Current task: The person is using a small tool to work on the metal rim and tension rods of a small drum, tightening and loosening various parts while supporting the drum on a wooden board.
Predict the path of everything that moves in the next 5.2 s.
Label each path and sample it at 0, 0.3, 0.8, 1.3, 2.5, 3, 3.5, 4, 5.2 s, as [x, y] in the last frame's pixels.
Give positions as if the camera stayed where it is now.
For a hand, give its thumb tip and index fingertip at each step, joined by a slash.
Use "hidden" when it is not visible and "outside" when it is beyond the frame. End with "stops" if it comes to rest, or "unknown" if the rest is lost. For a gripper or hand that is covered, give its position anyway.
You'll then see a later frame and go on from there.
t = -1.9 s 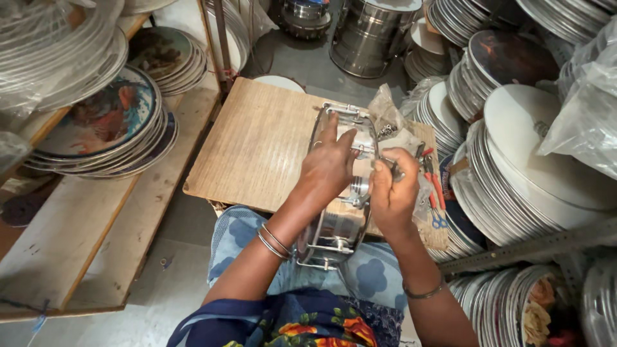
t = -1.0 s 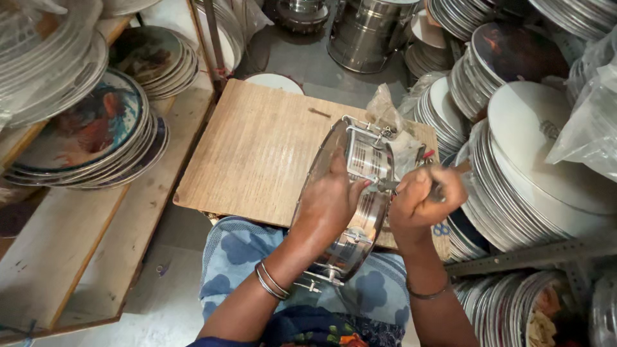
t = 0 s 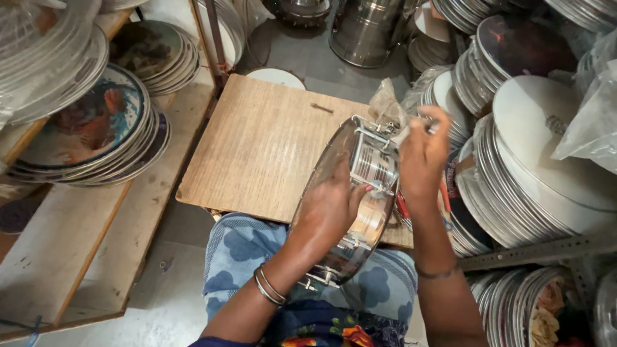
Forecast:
small chrome snare drum: [347, 200] [348, 200] [350, 196] [346, 198] [338, 197] [340, 188] [341, 195] [339, 195] [336, 204]
steel wrench: [410, 154] [428, 156] [410, 151] [412, 173] [390, 157] [390, 146] [401, 154] [378, 149] [386, 151]
left hand: [367, 185]/[340, 150] [367, 187]/[340, 152] [367, 180]/[342, 147] [354, 179]/[330, 150] [345, 180]/[339, 151] [344, 178]/[344, 154] [344, 181]/[341, 157] stops
right hand: [413, 122]/[418, 111] [452, 120]/[462, 109] [415, 127]/[422, 111] [456, 139]/[465, 134] [402, 124]/[413, 109] [395, 119]/[407, 103] [411, 122]/[426, 102] [374, 107]/[373, 97] [385, 129]/[397, 111]

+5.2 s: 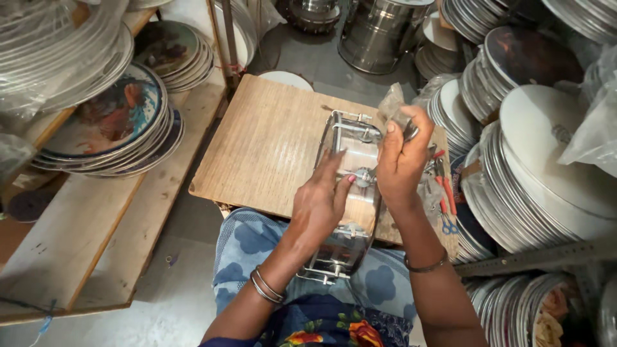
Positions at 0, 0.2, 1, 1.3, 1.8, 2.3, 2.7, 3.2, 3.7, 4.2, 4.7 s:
small chrome snare drum: [345, 196] [347, 201] [351, 215] [348, 211] [343, 208] [351, 181] [356, 175] [359, 177] [357, 180] [359, 185] [361, 186]
steel wrench: [393, 147] [401, 150] [391, 237] hidden hidden hidden hidden [456, 194] [412, 183] [406, 163] [410, 166]
left hand: [350, 177]/[347, 154] [349, 153]/[331, 118] [368, 155]/[359, 147] [368, 152]/[358, 143] [354, 150]/[346, 145] [355, 150]/[347, 144] [354, 159]/[348, 151] [361, 170]/[353, 159] [365, 179]/[357, 168] [368, 196]/[362, 186] [364, 196]/[359, 188]
right hand: [393, 126]/[405, 109] [394, 137]/[407, 121] [397, 217]/[387, 221] [340, 262]/[331, 264] [350, 238]/[329, 247] [361, 215]/[341, 214] [373, 215]/[366, 220] [468, 181]/[475, 169] [420, 178]/[441, 167] [410, 130]/[411, 120] [416, 140]/[421, 130]

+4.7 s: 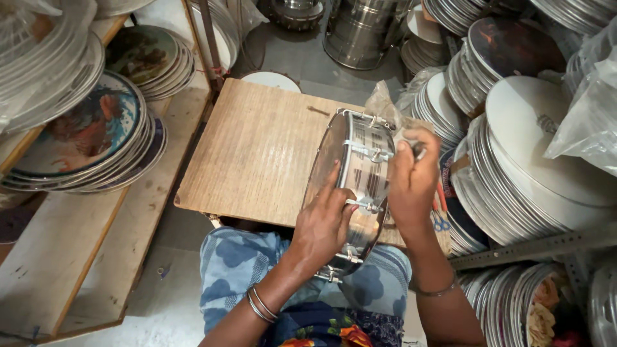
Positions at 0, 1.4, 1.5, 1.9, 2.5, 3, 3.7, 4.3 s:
steel wrench: [399, 173] [395, 165] [391, 161] [411, 189] [393, 160] [405, 194] [389, 161] [400, 197]
left hand: [352, 206]/[347, 198] [349, 201]/[345, 192] [352, 199]/[348, 190] [357, 189]/[352, 181] [361, 199]/[360, 190] [352, 191]/[350, 183] [357, 199]/[357, 189] [354, 193]/[351, 184]
right hand: [404, 146]/[409, 135] [400, 140]/[405, 128] [394, 133]/[398, 122] [427, 171]/[444, 165] [390, 126]/[390, 120] [416, 175]/[432, 169] [388, 131]/[394, 117] [410, 182]/[427, 176]

